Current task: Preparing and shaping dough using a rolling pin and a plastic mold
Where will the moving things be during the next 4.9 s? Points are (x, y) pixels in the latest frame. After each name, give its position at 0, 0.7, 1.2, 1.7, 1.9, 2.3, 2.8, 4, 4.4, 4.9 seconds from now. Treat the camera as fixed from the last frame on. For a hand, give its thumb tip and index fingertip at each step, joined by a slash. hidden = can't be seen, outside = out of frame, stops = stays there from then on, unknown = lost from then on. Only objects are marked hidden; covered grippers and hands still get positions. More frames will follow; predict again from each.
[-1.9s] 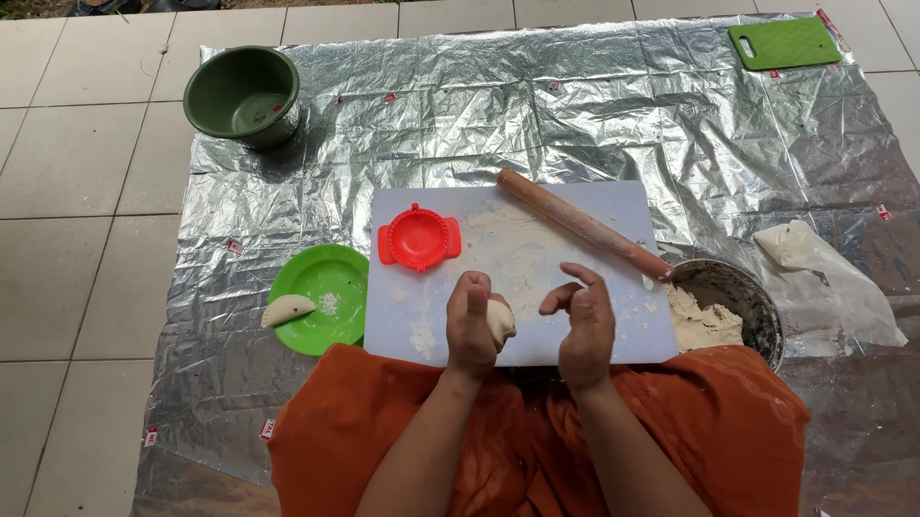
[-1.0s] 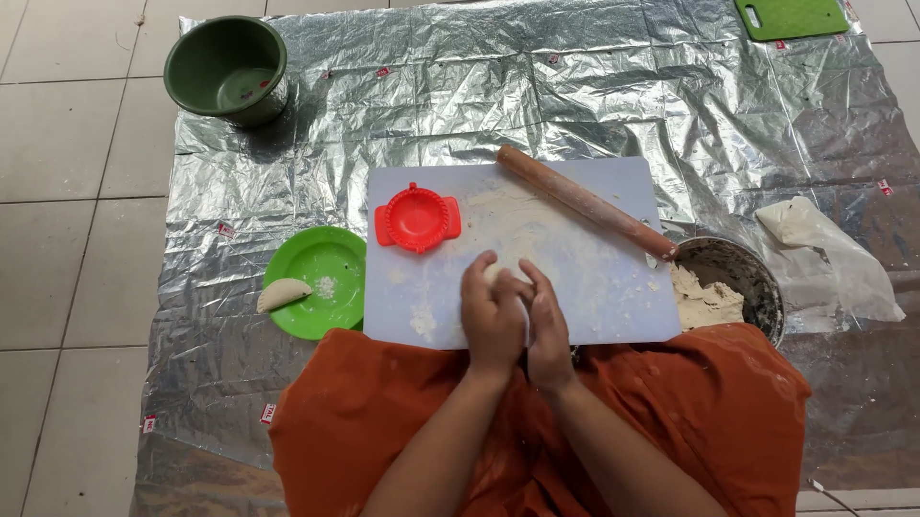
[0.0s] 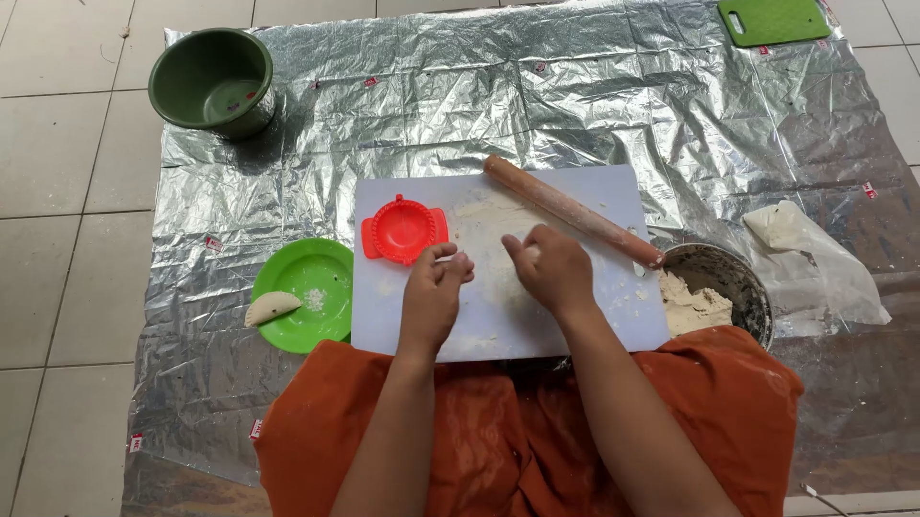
piece of dough: (529, 254) (528, 248) (495, 239) (498, 256) (502, 239) (495, 249) (495, 266) (518, 286) stops
wooden rolling pin: (572, 213) (572, 213) (572, 213) (572, 213) (572, 213) (572, 213) (572, 213) (569, 212) (529, 276) (515, 267)
left hand: (463, 256)/(457, 250) (443, 273)/(443, 267) (461, 271)/(455, 265) (450, 274)/(445, 266) (448, 273)/(444, 266) (446, 274)/(443, 266) (443, 269)/(439, 263) (518, 192)/(530, 175) (469, 287)/(452, 271) (480, 249)/(449, 219)
right hand: (501, 238)/(525, 253) (531, 269)/(534, 237) (501, 245)/(494, 225) (503, 264)/(508, 259) (503, 244)/(505, 226) (503, 274)/(493, 260) (498, 278)/(505, 285) (602, 248)/(616, 218) (573, 291)/(572, 265) (553, 241)/(566, 214)

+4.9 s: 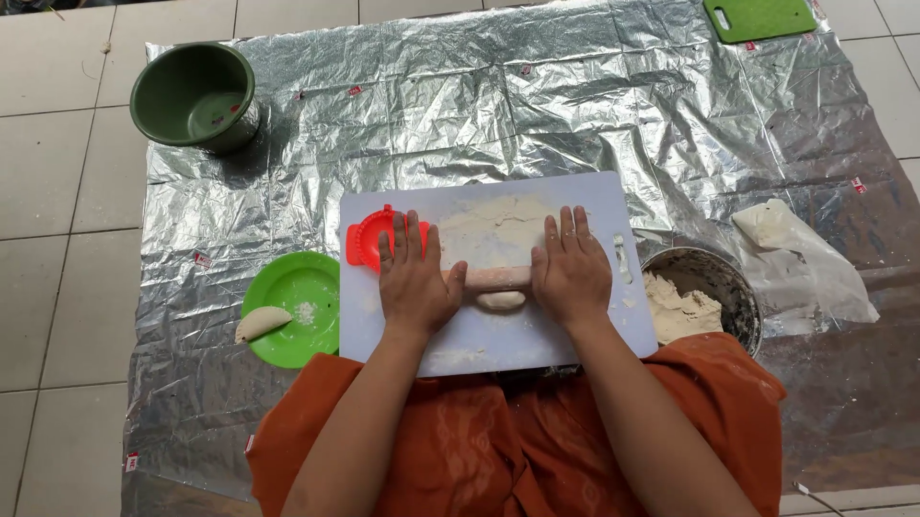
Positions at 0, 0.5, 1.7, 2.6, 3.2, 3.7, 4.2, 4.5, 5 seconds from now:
piece of dough: (500, 297) (500, 297) (500, 297) (500, 297) (505, 296) (518, 301) (491, 317) stops
wooden rolling pin: (497, 279) (499, 308) (497, 316) (501, 314) (549, 248) (609, 215) (504, 308) (497, 304) (489, 319)
left hand: (463, 260)/(432, 229) (466, 313)/(429, 273) (468, 334)/(428, 292) (478, 316)/(428, 281) (510, 325)/(506, 310) (485, 285)/(496, 296) (467, 294)/(439, 268) (467, 278)/(431, 247) (474, 325)/(440, 284)
right hand: (537, 249)/(551, 221) (541, 298)/(555, 264) (544, 318)/(559, 279) (545, 309)/(560, 272) (599, 292)/(615, 271) (619, 282)/(639, 261) (532, 302)/(540, 265) (530, 280)/(546, 251) (525, 327)/(533, 289)

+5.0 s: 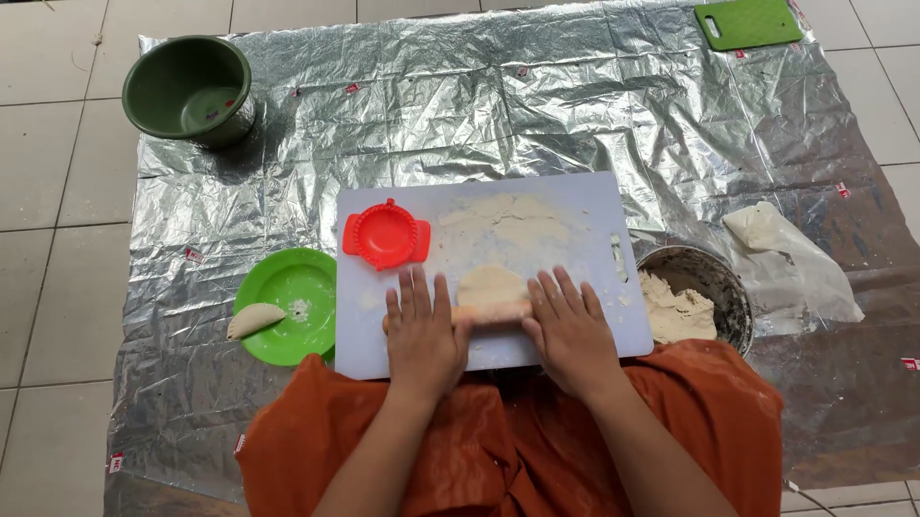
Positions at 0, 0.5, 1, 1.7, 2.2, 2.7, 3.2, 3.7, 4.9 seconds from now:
wooden rolling pin: (489, 313) (490, 293) (489, 279) (489, 294) (487, 291) (487, 300) (490, 290) (491, 305) (483, 287)
left hand: (472, 319)/(439, 278) (486, 337)/(457, 291) (491, 306)/(453, 263) (493, 332)/(446, 290) (489, 331)/(444, 287) (488, 328)/(442, 288) (481, 301)/(441, 265) (488, 331)/(441, 294) (474, 273)/(434, 239)
right hand: (523, 322)/(531, 285) (528, 319)/(530, 280) (532, 299)/(527, 257) (537, 327)/(527, 282) (535, 318)/(523, 265) (546, 329)/(527, 277) (550, 310)/(533, 266) (554, 339)/(537, 295) (526, 290)/(521, 243)

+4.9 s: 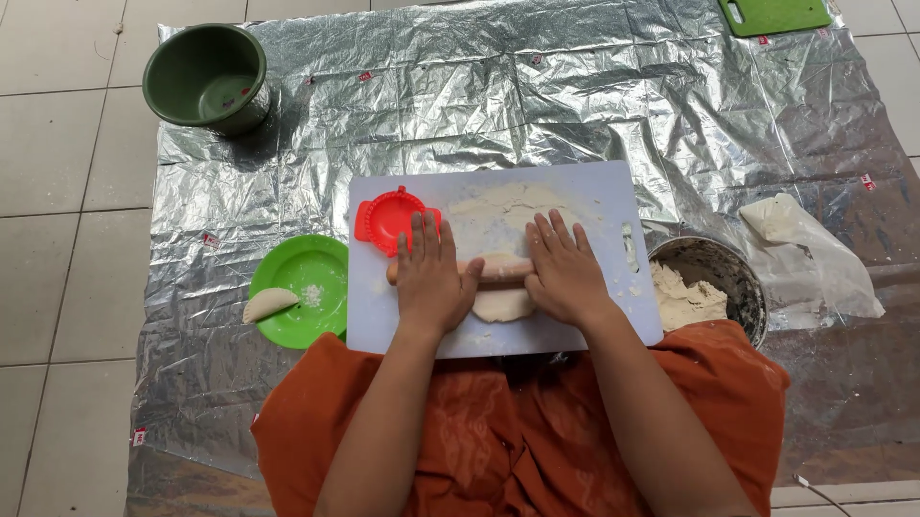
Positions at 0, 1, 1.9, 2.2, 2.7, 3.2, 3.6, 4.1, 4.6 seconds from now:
wooden rolling pin: (492, 271) (494, 283) (492, 284) (488, 268) (483, 269) (475, 271) (495, 284) (499, 292) (502, 310)
left hand: (482, 257)/(443, 223) (491, 292)/(457, 256) (479, 303)/(443, 276) (471, 291)/(435, 268) (481, 291)/(424, 264) (483, 296)/(422, 275) (487, 309)/(444, 276) (483, 298)/(453, 268) (494, 349)/(447, 296)
right hand: (534, 275)/(531, 229) (552, 274)/(551, 250) (559, 307)/(547, 254) (538, 261)/(514, 213) (530, 256)/(496, 215) (521, 253)/(483, 218) (551, 288)/(528, 239) (547, 304)/(543, 256) (564, 352)/(549, 294)

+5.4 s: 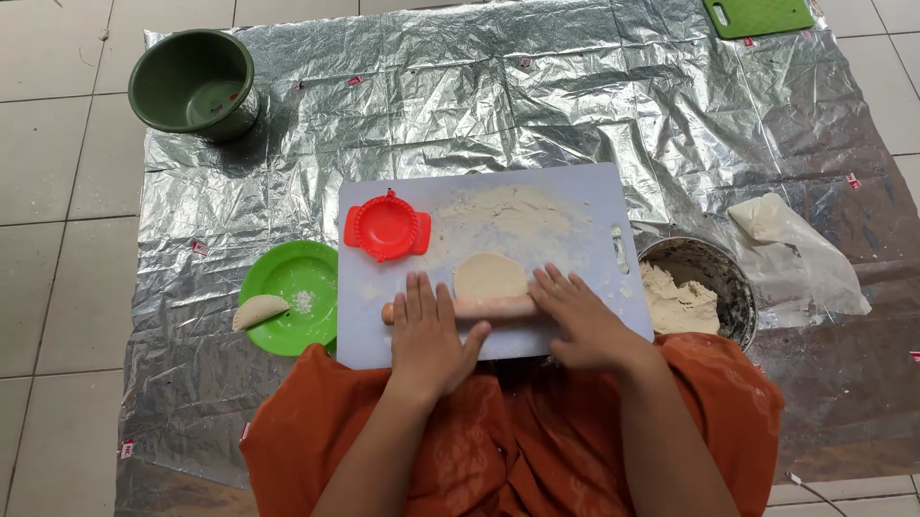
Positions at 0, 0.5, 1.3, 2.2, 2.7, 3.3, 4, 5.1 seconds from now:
wooden rolling pin: (489, 309) (488, 312) (480, 284) (471, 277) (469, 276) (464, 275) (489, 314) (490, 282)
left hand: (489, 326)/(440, 289) (487, 337)/(440, 294) (476, 311)/(443, 279) (467, 335)/(441, 296) (471, 326)/(435, 298) (470, 313)/(429, 288) (449, 325)/(442, 296) (484, 248)/(471, 225)
right hand: (557, 345)/(528, 284) (562, 337)/(558, 281) (539, 286)/(511, 243) (511, 237)/(469, 209) (487, 218)/(467, 215) (472, 215)/(461, 217) (547, 336)/(547, 309) (511, 327)/(538, 295)

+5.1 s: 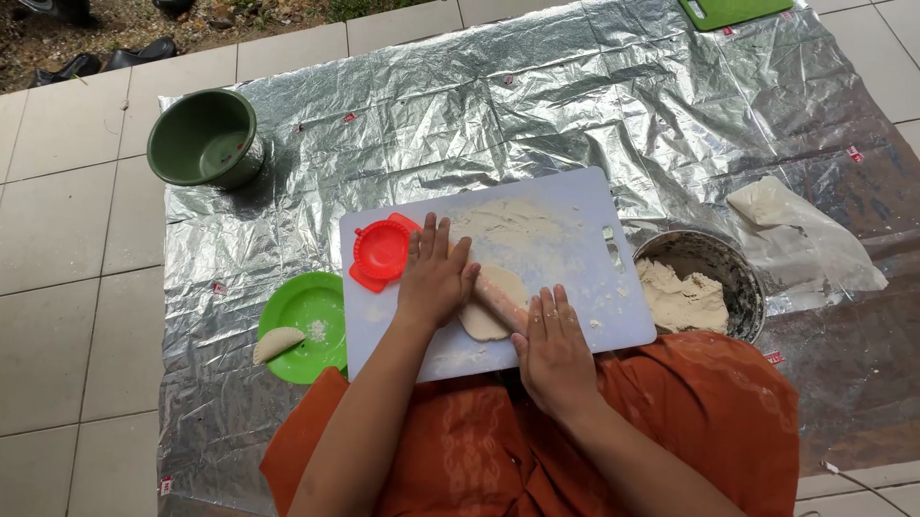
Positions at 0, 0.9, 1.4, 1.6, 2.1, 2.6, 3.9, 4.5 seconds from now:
piece of dough: (492, 306) (492, 306) (492, 306) (492, 306) (492, 306) (492, 306) (495, 303) (422, 273)
wooden rolling pin: (489, 294) (511, 288) (517, 288) (512, 289) (501, 313) (497, 325) (581, 222) (577, 225)
left hand: (479, 262)/(466, 242) (513, 234)/(491, 210) (527, 228)/(503, 204) (515, 249)/(488, 219) (490, 338)/(461, 301) (480, 359)/(458, 324) (473, 290)/(456, 282) (431, 293)/(423, 294)
right hand: (512, 337)/(536, 303) (531, 313)/(558, 284) (540, 303)/(564, 279) (535, 314)/(552, 285) (548, 316)/(558, 291) (548, 326)/(558, 299) (613, 272)/(631, 252) (608, 271)/(622, 252)

